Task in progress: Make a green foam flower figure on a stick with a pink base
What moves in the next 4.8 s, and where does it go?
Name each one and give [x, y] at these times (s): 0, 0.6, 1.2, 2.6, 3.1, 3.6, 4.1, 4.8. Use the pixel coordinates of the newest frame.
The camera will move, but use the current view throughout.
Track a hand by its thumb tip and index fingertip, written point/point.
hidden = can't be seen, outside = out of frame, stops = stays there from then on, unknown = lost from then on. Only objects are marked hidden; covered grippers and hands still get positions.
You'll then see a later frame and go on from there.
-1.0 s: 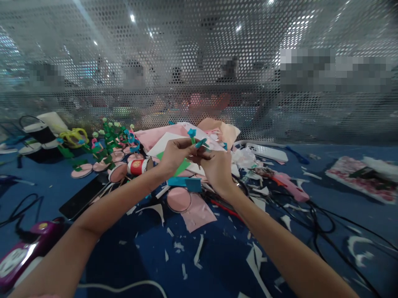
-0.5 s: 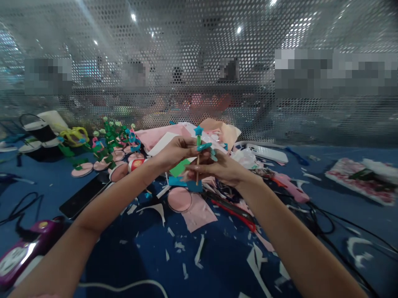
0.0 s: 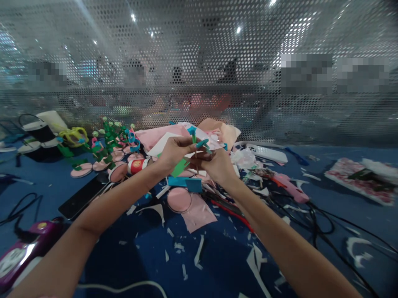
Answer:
wooden stick with blue flower: [195, 147] [195, 145] [192, 146] [193, 145] [189, 141] [196, 128] [189, 135] [188, 137]
curled green strip: [194, 141] [195, 139] [192, 136] [192, 135] [188, 130] [196, 130] [188, 127] [187, 133]
left hand: [207, 147]/[203, 144] [198, 141]/[203, 138] [198, 138]/[198, 138] [201, 141]/[200, 132] [197, 135]/[198, 131] [203, 147]/[207, 138] [195, 135]/[192, 122] [197, 146]/[194, 127]

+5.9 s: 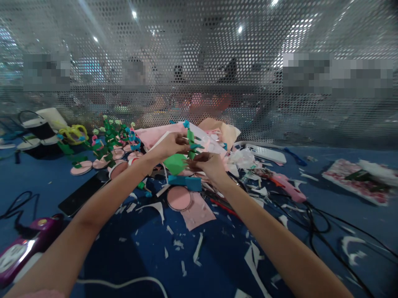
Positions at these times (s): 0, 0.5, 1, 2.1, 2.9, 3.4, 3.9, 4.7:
left hand: [197, 150]/[195, 139] [196, 141]/[196, 141] [198, 148]/[198, 135] [195, 141]/[197, 127] [194, 143]/[198, 132] [189, 134]/[194, 130] [183, 123]/[184, 131] [188, 140]/[185, 127]
right hand: [186, 164]/[194, 161] [184, 161]/[191, 160] [188, 157]/[191, 156] [187, 158]/[192, 155] [188, 155]/[193, 154] [188, 154]/[191, 154] [189, 156]/[193, 156] [194, 156]/[192, 155]

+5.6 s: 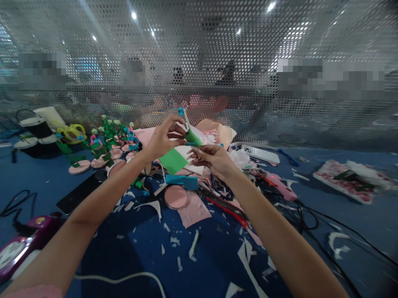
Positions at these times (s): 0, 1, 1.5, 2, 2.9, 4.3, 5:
wooden stick with blue flower: [188, 127] [189, 136] [187, 130] [188, 129] [212, 158] hidden hidden
curled green strip: [193, 139] [187, 141] [191, 138] [191, 138] [178, 134] [195, 155] [195, 158]
left hand: [190, 143]/[182, 125] [181, 134]/[176, 131] [185, 137]/[174, 124] [184, 138]/[172, 124] [176, 132]/[172, 127] [197, 150]/[201, 130] [194, 152]/[199, 130]
right hand: [196, 152]/[192, 152] [199, 151]/[196, 153] [201, 148]/[192, 149] [195, 146]/[192, 150] [210, 153]/[215, 156] [202, 146]/[200, 140] [203, 148]/[195, 139]

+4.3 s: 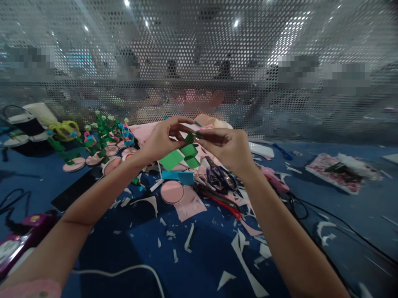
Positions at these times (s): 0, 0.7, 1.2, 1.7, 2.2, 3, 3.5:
left hand: [191, 145]/[195, 125] [189, 147]/[193, 125] [187, 147]/[194, 125] [186, 149]/[193, 126] [188, 143]/[187, 124] [185, 151]/[191, 119] [187, 151]/[187, 123]
right hand: [197, 141]/[194, 135] [197, 143]/[189, 134] [198, 144]/[189, 136] [210, 136]/[206, 131] [196, 143]/[185, 131] [196, 149]/[192, 146] [196, 147]/[195, 143]

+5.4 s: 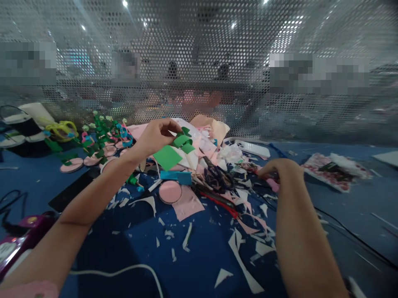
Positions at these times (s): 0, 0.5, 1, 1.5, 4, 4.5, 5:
curled green strip: [183, 142] [183, 140] [184, 139] [184, 138] [180, 137] [176, 133] [179, 138]
pink hot glue gun: [266, 176] [275, 126] [250, 102] [238, 108] hidden [263, 175] [263, 175]
left hand: [181, 141]/[181, 134] [182, 138]/[184, 130] [188, 140]/[187, 131] [187, 136]/[187, 130] [182, 134]/[180, 127] [179, 130]/[177, 123] [179, 136]/[180, 129]
right hand: [255, 164]/[271, 162] [263, 129]/[272, 140] [234, 120]/[249, 109] [227, 125]/[235, 118] unknown

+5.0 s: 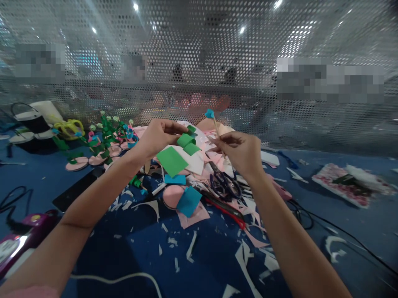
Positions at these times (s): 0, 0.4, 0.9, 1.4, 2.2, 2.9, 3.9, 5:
wooden stick with blue flower: [215, 125] [203, 129] [200, 134] [198, 134] [200, 134] [202, 130] [190, 137] [193, 139]
curled green strip: [188, 142] [189, 144] [189, 148] [188, 151] [188, 152] [195, 148] [198, 156] [199, 151]
left hand: [188, 140]/[189, 133] [192, 143]/[191, 135] [194, 144]/[193, 136] [192, 145]/[194, 139] [191, 145]/[193, 140] [182, 132]/[182, 116] [184, 147]/[186, 125] [186, 160]/[192, 114]
right hand: [209, 140]/[216, 143] [203, 146]/[211, 149] [204, 147]/[208, 151] [203, 147]/[209, 151] [205, 146]/[209, 150] [205, 142]/[209, 147] [204, 153]/[199, 154] [209, 155]/[204, 156]

